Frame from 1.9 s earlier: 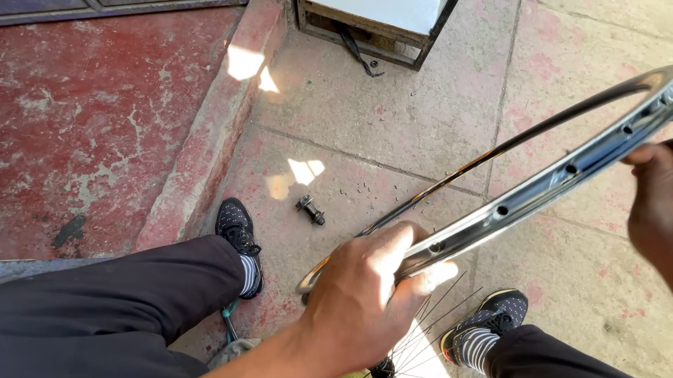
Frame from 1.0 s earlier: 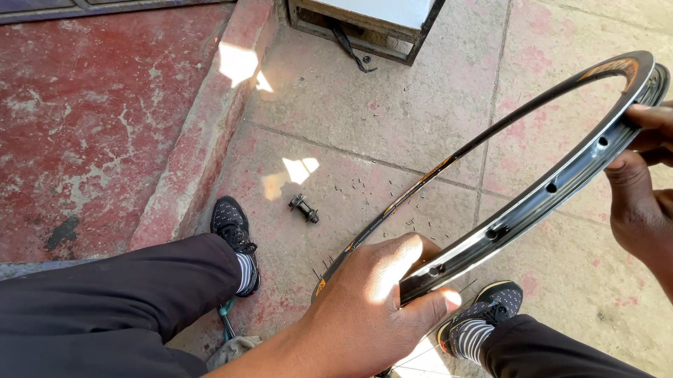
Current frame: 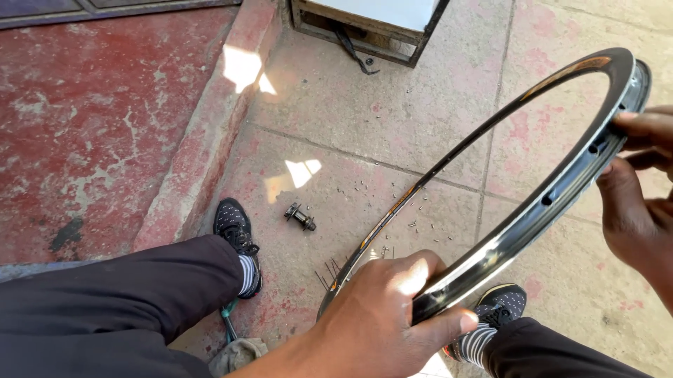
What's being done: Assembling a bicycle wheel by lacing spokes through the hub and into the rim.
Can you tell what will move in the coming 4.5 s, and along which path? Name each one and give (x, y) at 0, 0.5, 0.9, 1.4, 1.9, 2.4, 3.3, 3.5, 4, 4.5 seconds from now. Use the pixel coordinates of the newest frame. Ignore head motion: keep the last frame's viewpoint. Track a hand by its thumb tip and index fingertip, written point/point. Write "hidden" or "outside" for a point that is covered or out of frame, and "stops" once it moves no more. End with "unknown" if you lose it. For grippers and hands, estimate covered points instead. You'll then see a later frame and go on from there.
black bicycle rim with orange decals: (489, 191) (499, 187) (482, 193) (494, 191) (500, 183) (495, 192) (496, 187) (493, 201) (506, 191) (507, 185)
left hand: (468, 319)/(434, 291) (460, 313)/(417, 301) (466, 274)/(421, 259) (467, 315)/(442, 281) (456, 302)/(432, 284) (470, 323)/(468, 278) (467, 298)/(464, 279) (485, 326)/(494, 269) (470, 344)/(464, 297) (457, 309)/(451, 273)
right hand: (613, 154)/(623, 114) (626, 135)/(641, 104) (616, 159)/(644, 112) (616, 159)/(628, 131) (630, 132)/(655, 98) (618, 141)/(635, 114) (602, 153)/(620, 119) (566, 196)/(586, 162) (606, 158)/(627, 138) (622, 131)/(641, 100)

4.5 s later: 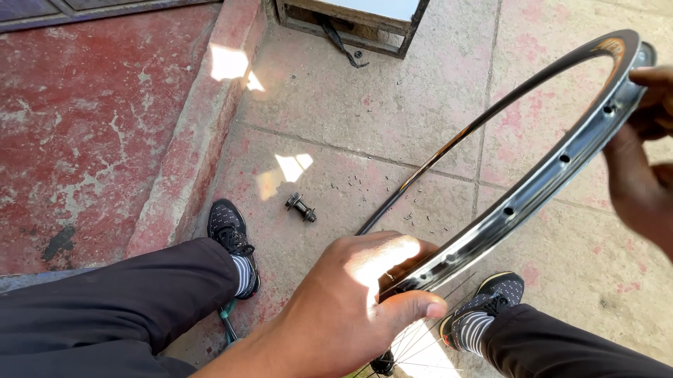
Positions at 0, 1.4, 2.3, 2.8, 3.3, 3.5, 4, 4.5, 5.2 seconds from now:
black bicycle rim with orange decals: (494, 173) (463, 200) (454, 172) (452, 176) (452, 184) (448, 189) (436, 181) (431, 177) (428, 173)
left hand: (445, 302)/(439, 265) (455, 281)/(470, 272) (438, 318)/(476, 247) (436, 308)/(476, 249) (425, 263)/(471, 241) (429, 269)/(468, 243) (429, 251)/(450, 237) (420, 245)/(441, 239) (421, 238)/(435, 241)
right hand: (610, 113)/(628, 80) (537, 218)/(553, 175) (509, 233)/(519, 192) (497, 260)/(488, 229) (496, 274)/(480, 240) (485, 267)/(479, 253) (477, 268)/(468, 232) (469, 263)/(459, 229) (457, 266)/(453, 224)

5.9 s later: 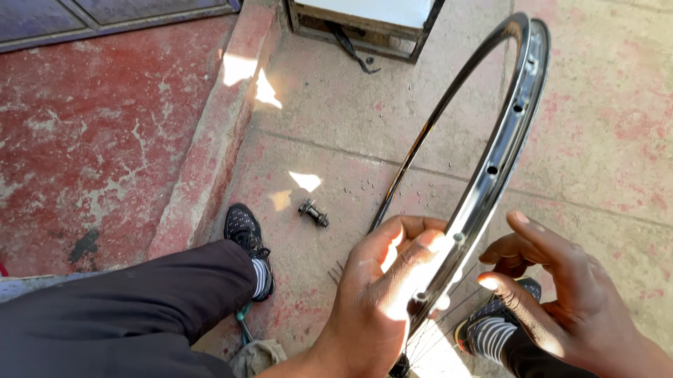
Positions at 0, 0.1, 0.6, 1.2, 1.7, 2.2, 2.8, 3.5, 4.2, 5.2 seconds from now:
black bicycle rim with orange decals: (444, 181) (445, 179) (433, 210) (422, 206) (429, 192) (423, 181) (421, 180) (416, 182) (397, 178) (300, 186)
black hub with loose spokes: (399, 366) (399, 366) (399, 366) (386, 367) (439, 331) (441, 307) (417, 318) (419, 311) (421, 309) (508, 251)
left hand: (432, 238)/(452, 239) (429, 239)/(450, 239) (422, 226)/(438, 229) (417, 227)/(431, 222) (422, 216)/(436, 220) (403, 205)/(419, 215) (401, 206)/(419, 208) (399, 206)/(412, 209) (386, 194)/(394, 197) (246, 191)/(218, 182)
right hand: (497, 286)/(516, 217) (485, 300)/(496, 229) outside (399, 328)/(408, 341) (451, 278)/(444, 298) (443, 268)/(443, 288) (438, 292)/(431, 273) (425, 274)/(433, 272) (425, 269)/(440, 291) (514, 213)/(522, 234)

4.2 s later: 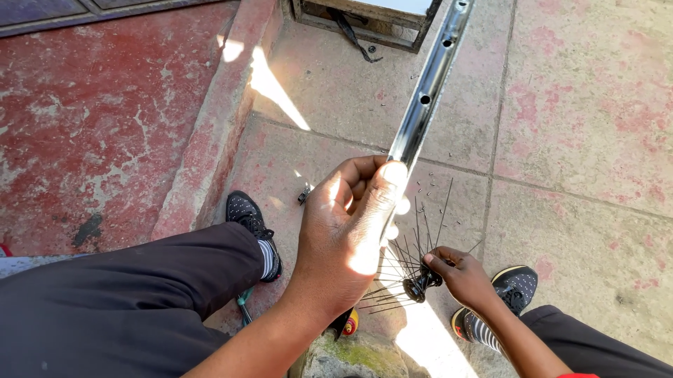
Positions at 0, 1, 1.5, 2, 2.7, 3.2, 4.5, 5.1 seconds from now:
black bicycle rim with orange decals: (402, 158) (306, 166) (267, 199) (278, 212) stops
black hub with loose spokes: (423, 282) (507, 226) (489, 235) (511, 212) (480, 209) (424, 182) (435, 199) (462, 192)
left hand: (391, 171)/(398, 176) (255, 168)/(227, 161) (184, 218)/(131, 198) (310, 203)/(299, 170) (469, 251)/(412, 227) (421, 215)/(390, 176) (399, 233)/(432, 183) (435, 211)/(433, 225)
right hand: (426, 255)/(439, 276) (514, 199)/(521, 219) (495, 206)/(500, 226) (508, 189)/(506, 208) (473, 208)/(468, 209) (515, 277)/(501, 227) (502, 213)/(482, 203) (517, 201)/(484, 204)

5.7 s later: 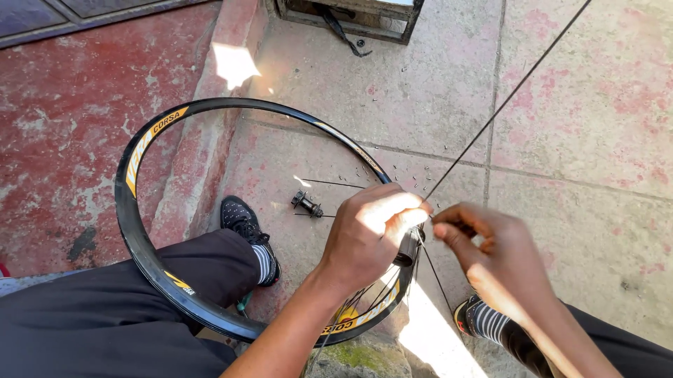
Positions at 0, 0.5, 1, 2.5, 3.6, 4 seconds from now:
black hub with loose spokes: (409, 236) (405, 228) (408, 234) (409, 263) (407, 260) (410, 267)
left hand: (410, 208)/(426, 212) (409, 196)/(418, 201) (413, 206)/(423, 208) (422, 240)/(432, 242) (422, 247)/(419, 249) (423, 253)/(414, 259)
right hand: (439, 230)/(435, 234) (428, 229)/(427, 236) (439, 227)/(430, 230) (448, 215)/(483, 207) (444, 214)/(435, 230) (453, 213)/(441, 235)

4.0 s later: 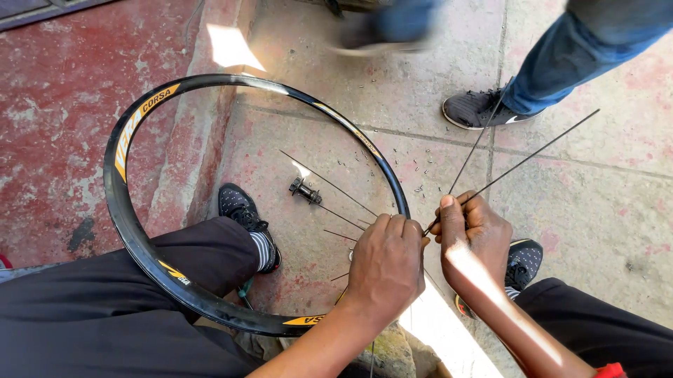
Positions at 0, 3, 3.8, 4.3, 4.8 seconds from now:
black hub with loose spokes: (408, 252) (407, 223) (417, 234) (421, 232) (423, 239)
left hand: (422, 237)/(413, 244) (425, 199)/(418, 203) (444, 221)/(431, 225) (447, 226)/(428, 224) (441, 231)/(426, 227)
right hand: (452, 196)/(440, 219) (646, 234)/(624, 196) (449, 202)/(449, 214) (458, 197)/(453, 208) (445, 206)/(447, 223)

